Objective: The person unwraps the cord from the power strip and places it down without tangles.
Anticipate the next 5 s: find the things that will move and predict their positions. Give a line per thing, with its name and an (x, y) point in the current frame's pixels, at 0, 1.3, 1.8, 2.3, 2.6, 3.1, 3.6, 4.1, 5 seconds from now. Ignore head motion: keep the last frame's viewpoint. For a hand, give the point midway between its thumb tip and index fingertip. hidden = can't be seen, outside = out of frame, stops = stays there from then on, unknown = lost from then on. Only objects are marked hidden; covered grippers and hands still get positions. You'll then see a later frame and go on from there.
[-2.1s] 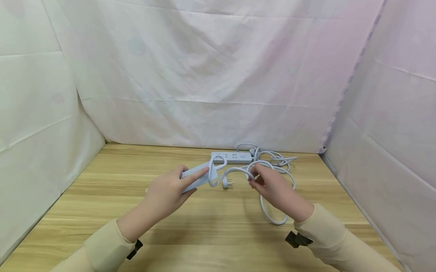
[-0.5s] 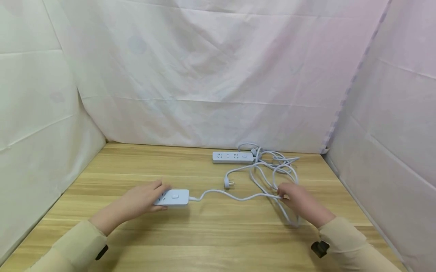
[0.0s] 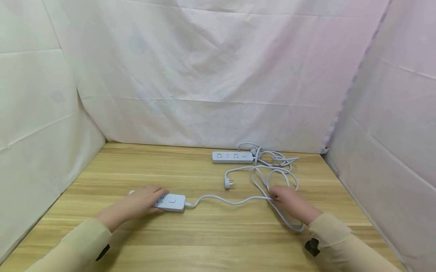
white power strip with cord: (159, 201) (158, 201) (149, 198) (150, 194) (144, 190) (137, 182) (136, 173) (137, 166) (136, 159)
left hand: (165, 203) (162, 202) (151, 201) (151, 198) (146, 195) (138, 187) (137, 176) (138, 168) (140, 160)
right hand: (273, 203) (282, 196) (275, 205) (254, 201) (234, 197) (208, 187) (201, 179) (195, 173) (191, 169)

